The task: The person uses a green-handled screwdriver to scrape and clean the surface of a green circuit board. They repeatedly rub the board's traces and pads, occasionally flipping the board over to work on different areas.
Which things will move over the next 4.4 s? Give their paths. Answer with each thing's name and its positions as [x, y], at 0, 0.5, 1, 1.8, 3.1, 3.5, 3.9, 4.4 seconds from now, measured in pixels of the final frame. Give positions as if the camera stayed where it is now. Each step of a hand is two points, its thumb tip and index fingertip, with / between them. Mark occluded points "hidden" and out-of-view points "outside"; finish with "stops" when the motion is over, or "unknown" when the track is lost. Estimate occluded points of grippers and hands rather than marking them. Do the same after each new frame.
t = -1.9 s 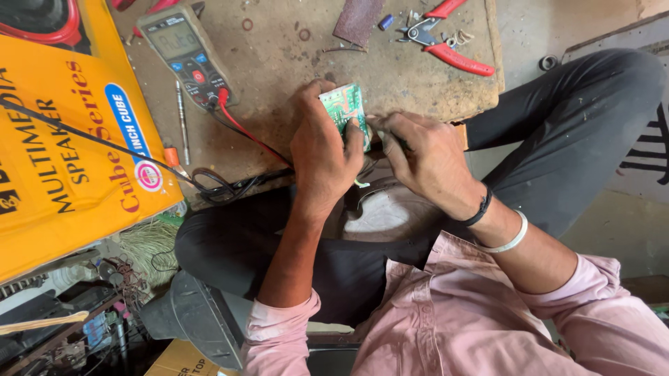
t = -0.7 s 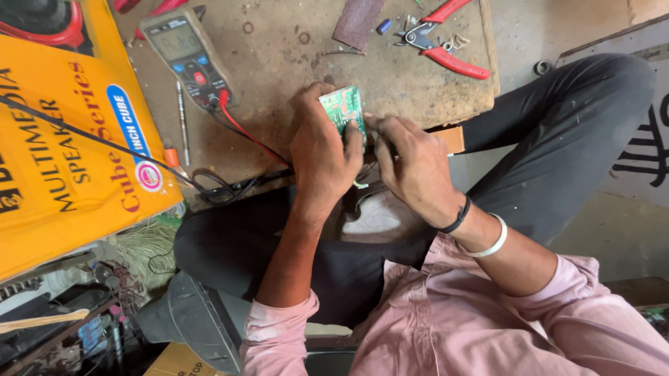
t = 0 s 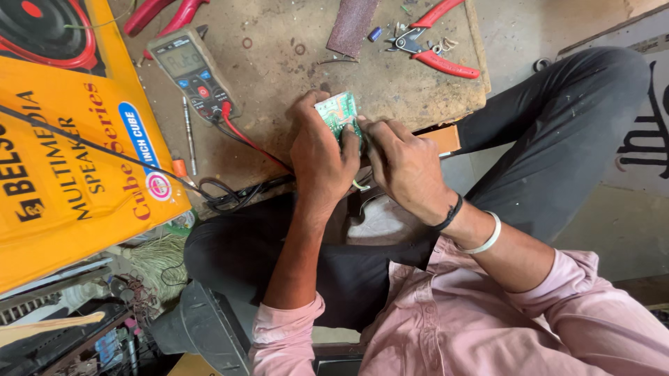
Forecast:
green circuit board: [340, 118] [341, 119] [341, 117] [342, 122] [336, 126] [308, 118] [310, 103] [312, 126]
green-handled screwdriver: [375, 141] [378, 143] [378, 139] [380, 142] [395, 144] [425, 172] [424, 172] [433, 127]
left hand: [351, 129]/[321, 94] [350, 129]/[321, 93] [351, 130]/[322, 94] [352, 129]/[322, 94] [345, 127]/[314, 95] [308, 129]/[271, 88] [298, 126]/[291, 85] [318, 123]/[305, 105]
right hand: [369, 146]/[364, 128] [371, 143]/[364, 128] [370, 140]/[367, 129] [374, 138]/[372, 128] [389, 143]/[384, 127] [415, 168]/[411, 155] [413, 171]/[411, 160] [415, 139]/[421, 119]

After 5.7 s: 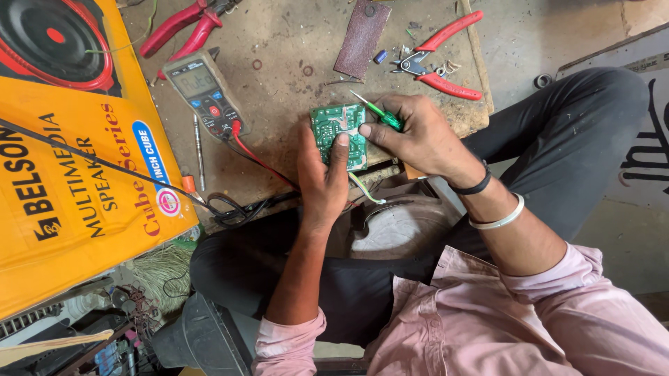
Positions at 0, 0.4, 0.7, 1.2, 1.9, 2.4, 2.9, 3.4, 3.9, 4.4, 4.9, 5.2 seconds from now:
green circuit board: [340, 137] [340, 137] [338, 139] [341, 141] [329, 131] [305, 117] [346, 104] [345, 115] [338, 123] [346, 134] stops
green-handled screwdriver: [383, 114] [382, 106] [383, 119] [384, 121] [377, 130] [366, 128] [395, 61] [385, 100] [377, 107] [379, 121] [376, 123] [397, 141]
left hand: [344, 134]/[328, 114] [345, 135]/[336, 119] [342, 137]/[338, 125] [344, 137]/[339, 126] [331, 138]/[320, 115] [318, 149]/[278, 107] [343, 137]/[328, 122] [342, 145]/[310, 131] [361, 157]/[294, 104] [363, 163]/[323, 110] [364, 157]/[315, 99] [366, 154]/[317, 95]
right hand: [365, 132]/[367, 123] [366, 119]/[368, 122] [367, 139]/[373, 130] [368, 143]/[374, 127] [359, 154]/[364, 124] [343, 172]/[358, 119] [373, 87]/[386, 67] [380, 107]/[382, 78] [372, 114]/[370, 91] [370, 126]/[363, 102] [369, 133]/[359, 109] [389, 147]/[380, 129]

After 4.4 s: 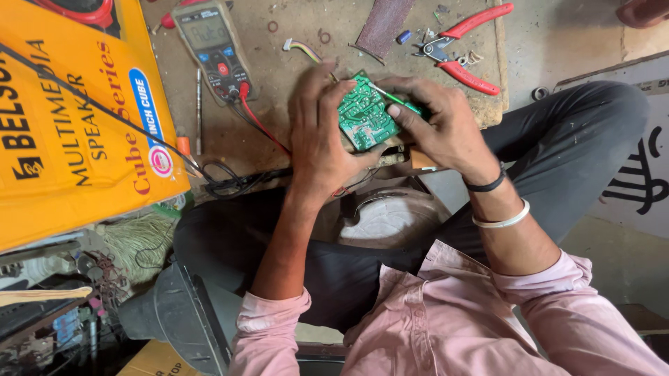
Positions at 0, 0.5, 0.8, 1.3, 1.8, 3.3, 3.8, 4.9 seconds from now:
green-handled screwdriver: [399, 103] [398, 105] [416, 127] [413, 136] [399, 134] stops
left hand: [376, 146]/[349, 82] [378, 140]/[343, 69] [380, 138]/[342, 67] [380, 137]/[346, 70] stops
right hand: [390, 108]/[385, 82] [389, 115]/[382, 88] [407, 132]/[401, 112] [399, 139]/[399, 121] [391, 136]/[389, 121] [391, 138]/[385, 122] [392, 133]/[388, 119] [392, 142]/[388, 127]

